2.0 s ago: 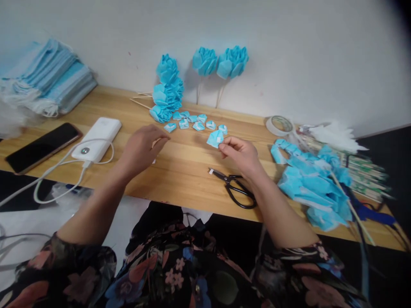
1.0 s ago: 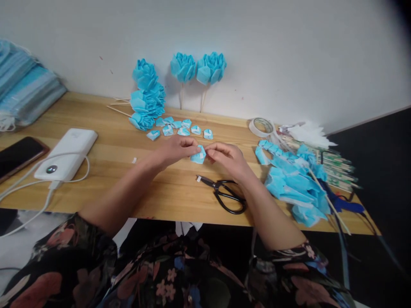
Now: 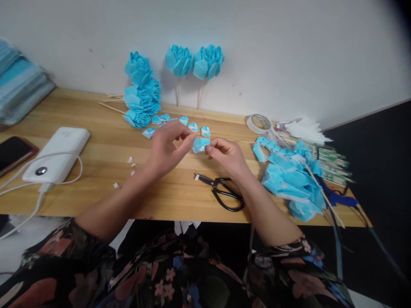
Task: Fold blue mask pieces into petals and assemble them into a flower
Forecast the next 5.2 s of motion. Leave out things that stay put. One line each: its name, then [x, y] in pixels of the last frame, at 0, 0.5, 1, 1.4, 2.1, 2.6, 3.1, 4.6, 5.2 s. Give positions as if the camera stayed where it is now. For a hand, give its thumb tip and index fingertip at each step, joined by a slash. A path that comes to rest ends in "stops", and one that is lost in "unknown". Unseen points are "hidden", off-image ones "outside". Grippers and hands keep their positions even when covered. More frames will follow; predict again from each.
folded blue mask petal: [201, 145] [204, 138] [203, 139] [203, 140] [203, 141] [203, 141] [202, 141] [203, 142] [209, 138]
left hand: [194, 137]/[188, 147] [200, 148]/[205, 150] [200, 146]/[201, 147] [199, 146]/[200, 149] [197, 148]/[198, 151] [197, 150]/[197, 152] [194, 151]/[197, 152] [195, 140]/[188, 153] [197, 136]/[198, 147]
right hand: [205, 149]/[208, 155] [209, 143]/[210, 147] [205, 145]/[205, 146] [204, 147]/[203, 149] [203, 148]/[204, 152] [203, 148]/[204, 152] [202, 149]/[203, 153] [207, 145]/[205, 148] [215, 138]/[215, 143]

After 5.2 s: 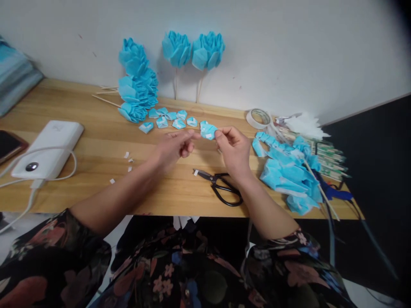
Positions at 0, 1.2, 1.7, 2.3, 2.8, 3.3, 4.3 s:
folded blue mask petal: [209, 132] [199, 134] [200, 137] [200, 137] [201, 138] [201, 137] [204, 129]
left hand: [197, 130]/[197, 141] [198, 140]/[194, 145] [201, 142]/[197, 145] [201, 142]/[197, 146] [201, 143]/[197, 147] [201, 143]/[197, 147] [200, 139]/[195, 143]
right hand: [216, 132]/[215, 137] [209, 139]/[205, 143] [207, 141]/[204, 144] [208, 140]/[205, 145] [207, 141]/[205, 145] [208, 140]/[205, 145] [224, 123]/[222, 123]

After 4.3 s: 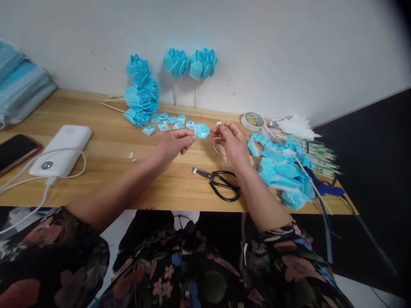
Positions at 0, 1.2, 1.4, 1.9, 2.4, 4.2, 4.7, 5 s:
folded blue mask petal: [202, 131] [163, 154] stops
small white tape backing scraps: [132, 157] [132, 157] [132, 157] [132, 157] [128, 166] hidden [131, 220] hidden
left hand: [197, 138]/[193, 142] [125, 200]/[134, 196] [116, 199]/[123, 189] [120, 184]/[128, 177] [108, 175]/[107, 181] unknown
right hand: [219, 124]/[218, 125] [169, 143]/[152, 126] [156, 158]/[133, 147] [140, 163]/[125, 157] [135, 161]/[136, 164] [83, 204]/[80, 210] [118, 239]/[113, 207] [128, 243]/[116, 217]

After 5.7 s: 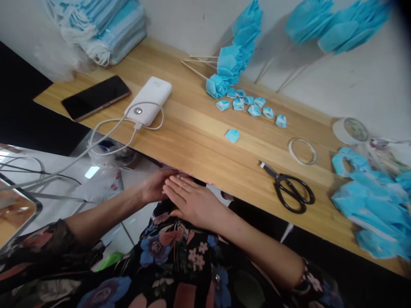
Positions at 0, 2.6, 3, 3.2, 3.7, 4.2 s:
black scissors: [287, 187] [287, 187] [287, 187] [287, 187] [287, 187] [282, 175]
left hand: [180, 173]/[189, 176] [75, 243]/[70, 233] unknown
right hand: [168, 215]/[162, 189] [198, 220]/[194, 212] [206, 226]/[206, 222] [253, 218]/[248, 214] [296, 198]/[289, 183] [299, 178]/[293, 168]

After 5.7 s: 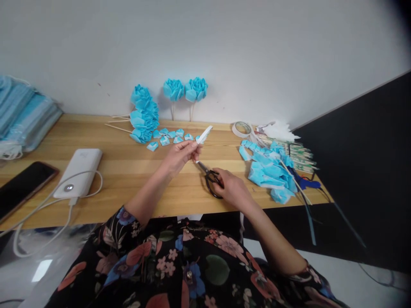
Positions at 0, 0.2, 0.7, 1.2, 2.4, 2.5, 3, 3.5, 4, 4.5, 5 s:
black scissors: [211, 178] [224, 173] [224, 177] [225, 172] [217, 162] stops
left hand: [199, 143]/[200, 148] [197, 142]/[200, 148] [197, 142]/[199, 150] [197, 143]/[201, 150] [201, 156]/[203, 155] [201, 156]/[203, 155] [200, 149]/[199, 155] [194, 141]/[192, 148] [194, 143]/[195, 149] [191, 140]/[189, 151] [196, 145]/[196, 153]
right hand: [216, 183]/[212, 170] [220, 181]/[217, 162] [227, 184]/[209, 170] [232, 176]/[205, 171] [222, 162]/[200, 166] [220, 163]/[199, 166] [222, 163]/[201, 163] [224, 167]/[200, 169] [221, 163]/[202, 165] stops

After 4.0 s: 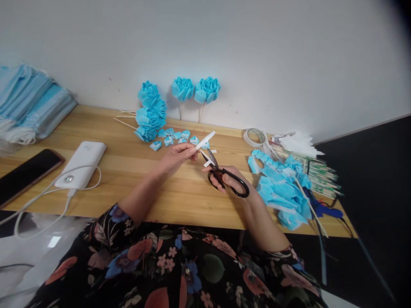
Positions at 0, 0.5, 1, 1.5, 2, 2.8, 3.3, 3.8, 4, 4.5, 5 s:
thin white tape roll: [205, 141] [201, 141] [205, 145] [210, 151] [211, 151] [204, 143] [202, 144] [206, 147] [206, 149] [208, 149] [206, 144]
left hand: [196, 150]/[197, 155] [193, 146]/[190, 156] [197, 153]/[198, 159] [202, 160]/[201, 165] [203, 162]/[201, 166] [199, 149]/[196, 158] [197, 149]/[196, 160] [201, 154]/[198, 162] [201, 157]/[198, 164] [201, 157]/[198, 163] [201, 149]/[198, 158]
right hand: [222, 176]/[202, 174] [221, 178]/[201, 175] [221, 177]/[201, 174] [220, 177]/[201, 176] [219, 176]/[201, 175] [217, 190]/[198, 179] [218, 177]/[201, 177] [217, 176]/[202, 176] [217, 177]/[201, 177] [213, 178]/[201, 176] [204, 188]/[196, 181]

